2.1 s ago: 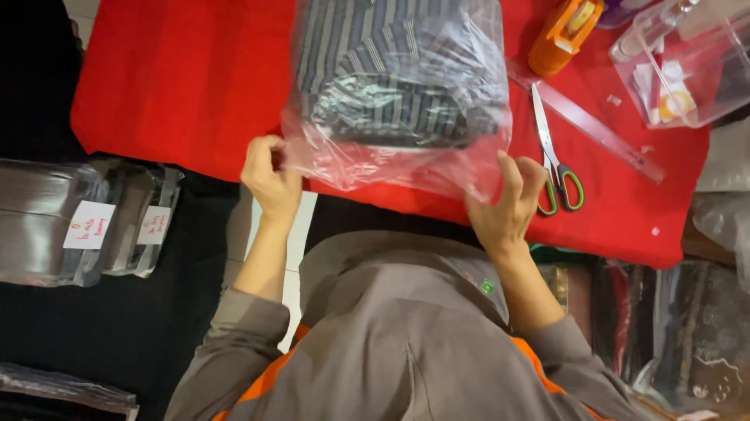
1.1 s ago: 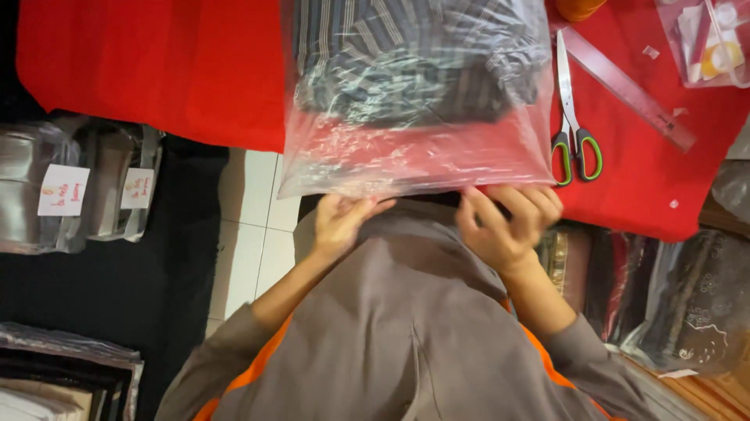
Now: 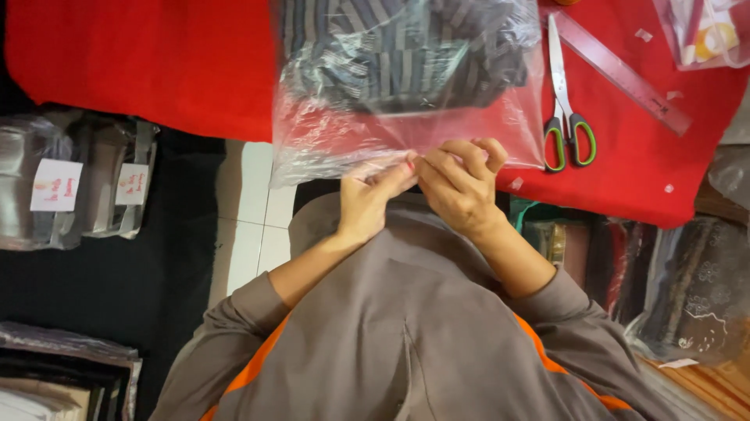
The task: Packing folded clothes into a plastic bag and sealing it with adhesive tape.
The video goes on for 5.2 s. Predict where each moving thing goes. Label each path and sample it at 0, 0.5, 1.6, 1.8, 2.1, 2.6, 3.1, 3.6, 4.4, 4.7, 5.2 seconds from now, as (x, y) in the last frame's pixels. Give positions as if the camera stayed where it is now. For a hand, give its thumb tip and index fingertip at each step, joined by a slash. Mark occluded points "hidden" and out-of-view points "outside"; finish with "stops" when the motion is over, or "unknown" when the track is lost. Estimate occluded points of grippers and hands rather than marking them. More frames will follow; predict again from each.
clear plastic bag with folded striped garment: (409, 76) (398, 76) (418, 14) (412, 20) (413, 24) (404, 27) (414, 5) (407, 17) (399, 61) (398, 61) (404, 53)
left hand: (402, 169)/(409, 155) (394, 164)/(401, 163) (409, 183)/(419, 181) (408, 178)/(416, 183) (406, 177)/(411, 181) (406, 170)/(412, 174) (399, 167)/(409, 167) (410, 160)/(416, 159) (392, 151)/(397, 158) stops
right hand: (419, 167)/(415, 156) (533, 145)/(537, 141) (376, 151)/(373, 87) (496, 112)/(545, 90) (528, 141)/(543, 170) (519, 137)/(535, 141) (394, 130)/(409, 128) (410, 115)/(417, 115) (538, 150)/(540, 152) (512, 189)/(511, 187) (426, 138)/(424, 160)

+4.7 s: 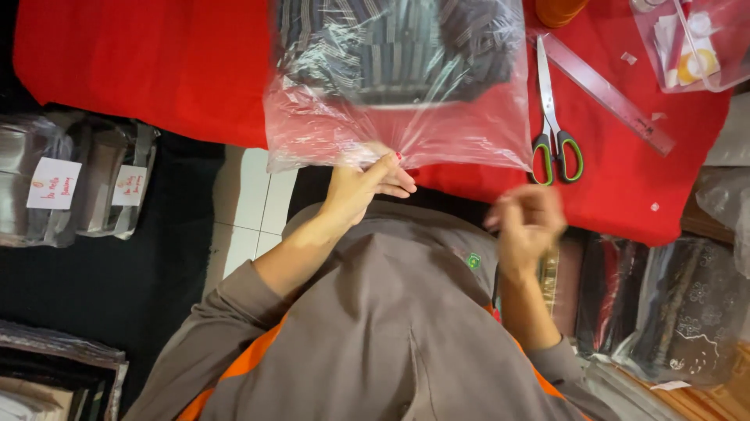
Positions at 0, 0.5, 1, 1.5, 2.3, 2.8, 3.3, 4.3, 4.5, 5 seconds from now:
clear plastic ruler: (609, 95) (609, 95) (609, 95) (609, 95) (609, 95) (594, 74) (535, 93) (387, 142) stops
left hand: (392, 156)/(396, 163) (390, 157)/(398, 160) (267, 153)/(246, 138) (318, 185)/(316, 172) (386, 158)/(389, 160) (387, 151)/(391, 155) (389, 153)/(391, 152) (389, 156)/(394, 143) (383, 152)/(391, 142) (371, 150)/(381, 152)
right hand: (504, 196)/(503, 194) (424, 144)/(421, 166) (422, 145)/(415, 163) (420, 144)/(414, 156) (499, 169)/(488, 183) (614, 106)/(627, 87) (705, 144)/(712, 113) (445, 155)/(415, 135) (444, 156)/(415, 136) (466, 162)/(482, 160)

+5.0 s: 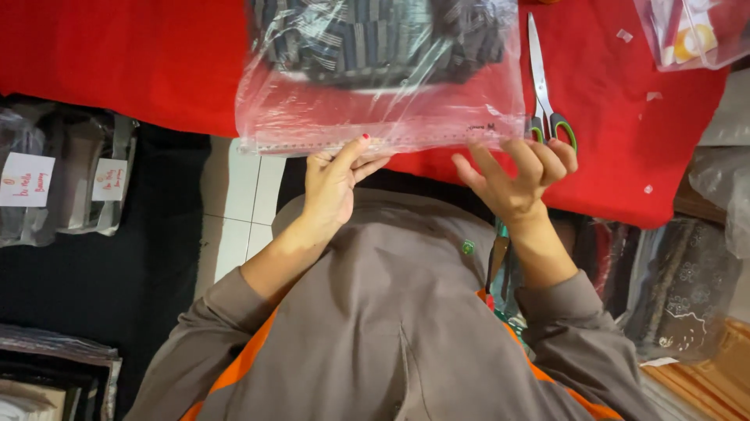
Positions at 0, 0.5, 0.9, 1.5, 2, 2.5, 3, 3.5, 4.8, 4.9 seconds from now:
clear plastic bag with folded striped garment: (382, 61) (383, 62) (383, 62) (389, 51) (387, 52) (387, 54) (393, 55) (391, 57) (397, 51) (400, 50)
clear plastic ruler: (381, 137) (381, 135) (382, 139) (379, 137) (378, 137) (380, 138) (383, 142) (387, 137) (398, 130) (398, 131)
left hand: (361, 143)/(371, 145) (360, 140)/(371, 141) (364, 140)/(372, 142) (323, 166)/(301, 181) (269, 156)/(272, 152) (271, 161)/(268, 159) (272, 162)/(277, 148) (270, 153)/(279, 141) (278, 140)/(281, 134) (280, 138)/(282, 132)
right hand: (458, 155)/(475, 152) (474, 138)/(469, 146) (475, 141)/(473, 142) (478, 136)/(468, 137) (477, 131)/(472, 135) (477, 130)/(474, 134) (481, 133)/(477, 137) (503, 130)/(505, 125) (510, 124)/(512, 116) (512, 122)/(514, 116)

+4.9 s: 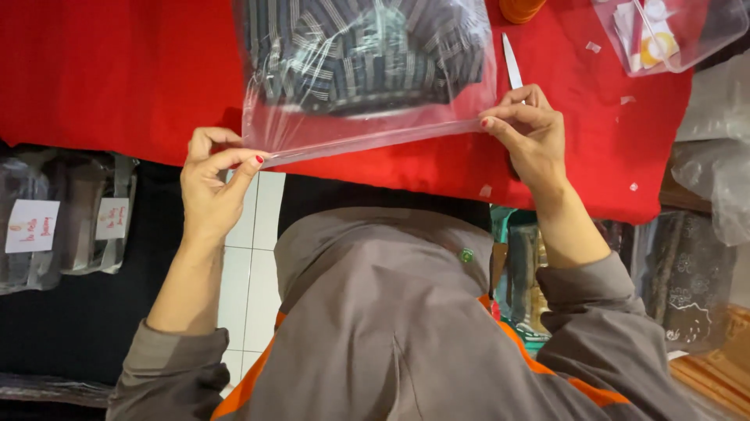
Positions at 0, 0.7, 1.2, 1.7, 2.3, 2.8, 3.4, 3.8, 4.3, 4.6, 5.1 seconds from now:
clear plastic bag with folded striped garment: (367, 64) (366, 65) (365, 65) (362, 68) (365, 69) (363, 65) (362, 66) (360, 63) (363, 59) (365, 58) (365, 48)
clear plastic ruler: (375, 140) (380, 138) (377, 146) (379, 139) (384, 139) (380, 139) (373, 138) (369, 138) (373, 126) (375, 119) (377, 111)
left hand: (262, 159)/(263, 153) (259, 143)/(263, 139) (255, 145)/(267, 142) (251, 143)/(260, 132) (251, 144)/(262, 140) (250, 145)/(261, 143) (244, 146)/(262, 143) (241, 140)/(260, 140) (250, 155)/(264, 142) (255, 137)/(257, 136) (247, 119)/(247, 110)
right hand: (484, 121)/(485, 115) (496, 117)/(488, 113) (507, 135)/(481, 126) (490, 154)/(494, 124) (485, 145)/(495, 140) (492, 120)/(502, 121) (508, 123)/(479, 114) (479, 132)/(472, 117) (490, 113)/(480, 113) (493, 104)/(487, 110) (497, 100)/(486, 93)

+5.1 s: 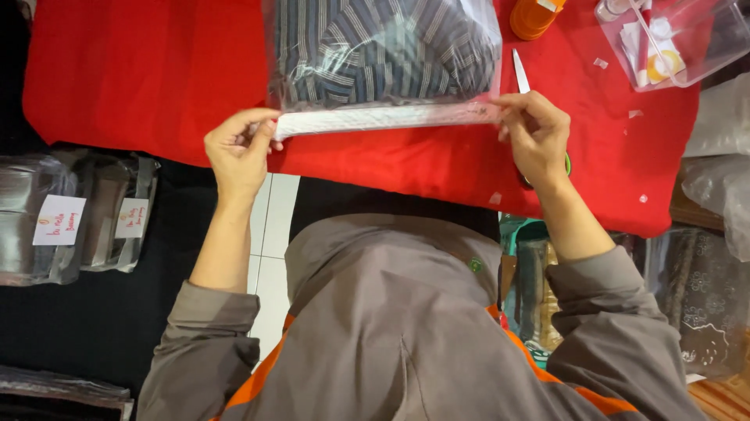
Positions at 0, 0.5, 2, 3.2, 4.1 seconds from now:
clear plastic bag with folded striped garment: (384, 58) (382, 63) (386, 53) (377, 17) (375, 21)
clear plastic ruler: (393, 117) (388, 123) (412, 115) stops
left hand: (271, 120)/(272, 112) (285, 143)/(284, 122) (306, 133)/(289, 145) (304, 126)/(289, 142) (302, 126)/(286, 143)
right hand: (507, 110)/(497, 104) (488, 127)/(492, 104) (510, 95)/(511, 99) (563, 1)/(570, 11) (578, 7)/(574, 16)

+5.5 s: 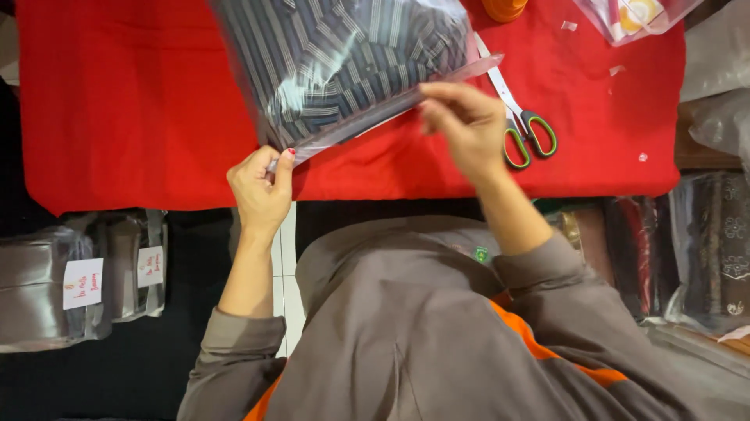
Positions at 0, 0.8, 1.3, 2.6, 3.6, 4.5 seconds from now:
clear plastic bag with folded striped garment: (346, 58) (346, 59) (341, 57) (333, 38) (328, 41) (328, 46)
piece of clear adhesive tape: (420, 94) (384, 102) (380, 100) (373, 102) stops
piece of clear adhesive tape: hidden hidden hidden hidden outside (525, 42)
right hand: (431, 102)/(427, 92) (393, 113)/(386, 98) (401, 138)/(388, 109) outside outside (540, 18)/(537, 25)

